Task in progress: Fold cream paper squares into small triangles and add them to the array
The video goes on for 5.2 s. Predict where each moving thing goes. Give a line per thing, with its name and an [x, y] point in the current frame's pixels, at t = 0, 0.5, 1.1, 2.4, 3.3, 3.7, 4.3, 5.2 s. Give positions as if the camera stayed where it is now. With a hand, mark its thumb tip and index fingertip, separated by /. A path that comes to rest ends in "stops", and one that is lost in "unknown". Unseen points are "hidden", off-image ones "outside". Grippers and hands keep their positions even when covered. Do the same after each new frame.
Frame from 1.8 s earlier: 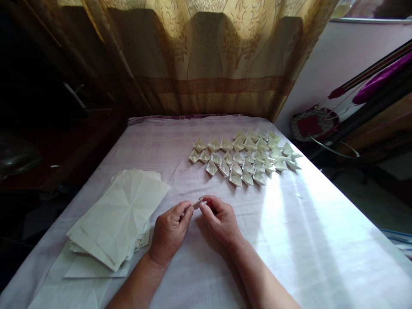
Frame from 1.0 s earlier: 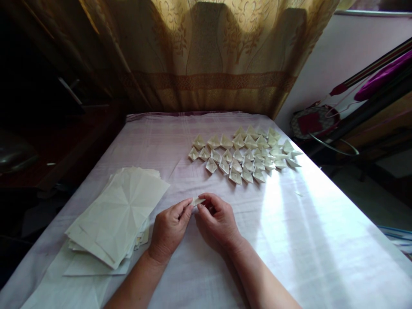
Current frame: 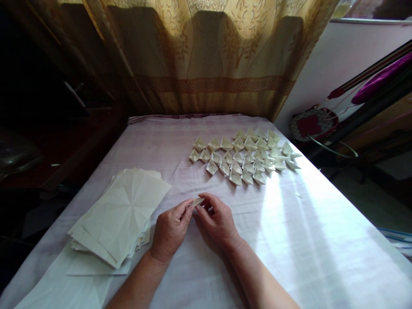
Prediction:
small folded cream paper piece: [197, 202] [195, 205] [191, 203] [193, 204] [193, 211] [193, 213] [192, 212] [192, 218]
left hand: [191, 207]/[194, 200] [190, 210]/[193, 201] [186, 206]/[191, 200] [191, 207]/[195, 200] [197, 213]/[194, 206] [194, 211]/[192, 201] [197, 217]/[193, 195] [194, 219]/[193, 195]
right hand: [200, 207]/[198, 197] [203, 210]/[194, 201] [205, 211]/[192, 206] [204, 208]/[194, 205] [200, 209]/[194, 206] [200, 208]/[198, 212] [202, 212]/[200, 216] [197, 215]/[194, 214]

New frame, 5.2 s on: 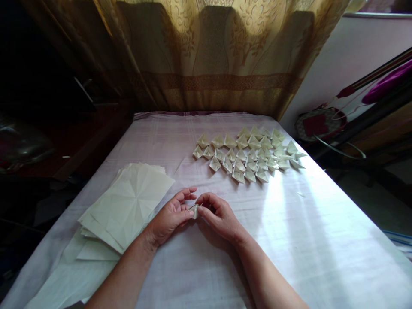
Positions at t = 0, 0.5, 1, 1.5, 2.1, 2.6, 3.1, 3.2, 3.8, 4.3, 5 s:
small folded cream paper piece: [194, 211] [195, 215] [195, 203] [196, 200] [193, 203] [194, 203] [199, 202] [199, 203] [201, 201] [199, 202] [199, 204]
left hand: [196, 212]/[196, 190] [196, 218]/[199, 193] [199, 207]/[195, 190] [199, 204]/[196, 192] [201, 203]/[195, 202] [201, 204]/[193, 202] [202, 207]/[198, 205] [202, 206]/[199, 206] [204, 208]/[201, 206] [204, 207]/[198, 209] [203, 207]/[198, 211]
right hand: [199, 209]/[197, 207] [200, 209]/[197, 213] [199, 204]/[196, 203] [199, 202]/[197, 200] [199, 203]/[195, 201] [200, 202]/[196, 205] [205, 197]/[203, 202] [205, 197]/[203, 203] [206, 195]/[202, 199] [205, 196]/[201, 201] [203, 197]/[200, 203]

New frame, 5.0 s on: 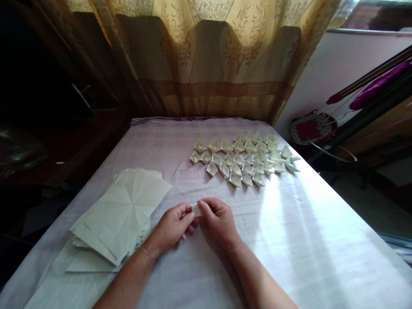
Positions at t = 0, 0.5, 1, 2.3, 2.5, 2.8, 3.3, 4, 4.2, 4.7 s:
small folded cream paper piece: [196, 209] [197, 209] [200, 237] [196, 245] [195, 245] [195, 246] [196, 248] [198, 244] stops
left hand: [200, 213]/[195, 217] [194, 206]/[191, 211] [200, 240]/[198, 232] [190, 258]/[196, 256] [188, 259]/[195, 257] [181, 264]/[197, 256] [177, 267]/[197, 258] [180, 262]/[199, 252] [185, 262]/[199, 253] [178, 266]/[203, 254]
right hand: [200, 202]/[197, 209] [201, 203]/[197, 198] [208, 240]/[202, 238] [200, 254]/[199, 256] [200, 254]/[199, 260] [201, 255]/[198, 260] [201, 255]/[196, 257] [209, 246]/[198, 238] [206, 246]/[198, 239] [207, 253]/[197, 241]

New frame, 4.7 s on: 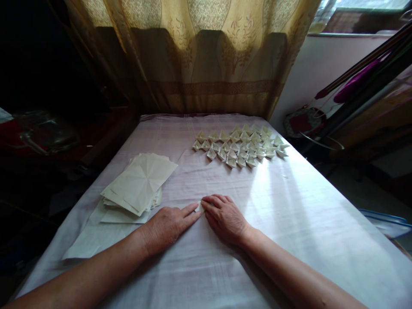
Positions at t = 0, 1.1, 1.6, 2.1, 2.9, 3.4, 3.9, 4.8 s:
left hand: [184, 221]/[204, 213] [184, 224]/[202, 216] [189, 221]/[202, 218] [188, 225]/[206, 216] [185, 224]/[201, 214] [197, 211]/[193, 208] [202, 206]/[200, 201] [199, 201]/[201, 204]
right hand: [206, 213]/[199, 205] [203, 219]/[197, 213] [202, 215]/[195, 208] [201, 210]/[194, 204] [206, 219]/[197, 213] [205, 214]/[199, 213] [203, 204]/[201, 207] [203, 202]/[201, 207]

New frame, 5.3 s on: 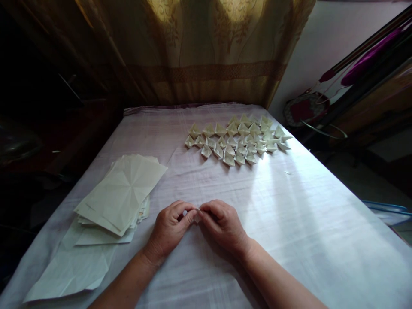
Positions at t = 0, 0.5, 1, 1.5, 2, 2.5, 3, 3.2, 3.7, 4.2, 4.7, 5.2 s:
small folded cream paper piece: [196, 214] [197, 213] [200, 206] [200, 208] [198, 204] stops
left hand: [195, 211]/[198, 214] [192, 205]/[192, 210] [188, 205]/[187, 207] [196, 213]/[198, 212] [196, 209]/[195, 209] [194, 205]/[193, 203] [192, 207]/[196, 203] [191, 209]/[199, 203] [195, 223]/[199, 207] [194, 229]/[199, 211] [186, 231]/[192, 213] [190, 212]/[191, 203]
right hand: [201, 212]/[198, 216] [206, 206]/[203, 211] [215, 202]/[212, 205] [213, 210]/[206, 197] [203, 205]/[206, 209] [200, 201]/[202, 200] [207, 201]/[205, 198] [208, 201]/[205, 198] [202, 203]/[204, 204] [207, 204]/[205, 204] [209, 200]/[208, 203] [213, 198]/[207, 199]

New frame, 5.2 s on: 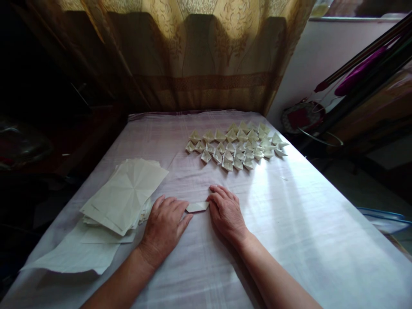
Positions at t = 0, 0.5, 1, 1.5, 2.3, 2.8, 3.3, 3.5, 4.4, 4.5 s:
small folded cream paper piece: [197, 207] [197, 210] [196, 206] [191, 205] [196, 210] [195, 212] [192, 216] [192, 213] [190, 205] [190, 205]
left hand: [189, 213]/[190, 205] [189, 210]/[195, 211] [194, 210]/[195, 202] [194, 209]/[195, 203] [196, 210]/[195, 208] [197, 213]/[195, 208] [190, 208]/[187, 218] [189, 207]/[186, 217] [193, 202]/[190, 208] [194, 203]/[192, 207]
right hand: [212, 201]/[206, 201] [205, 207]/[202, 205] [205, 204]/[198, 201] [200, 210]/[194, 207] [198, 213]/[197, 210] [193, 214]/[196, 216] [190, 214]/[194, 215] [191, 210]/[196, 213] [193, 206]/[199, 212] [195, 204]/[200, 212]

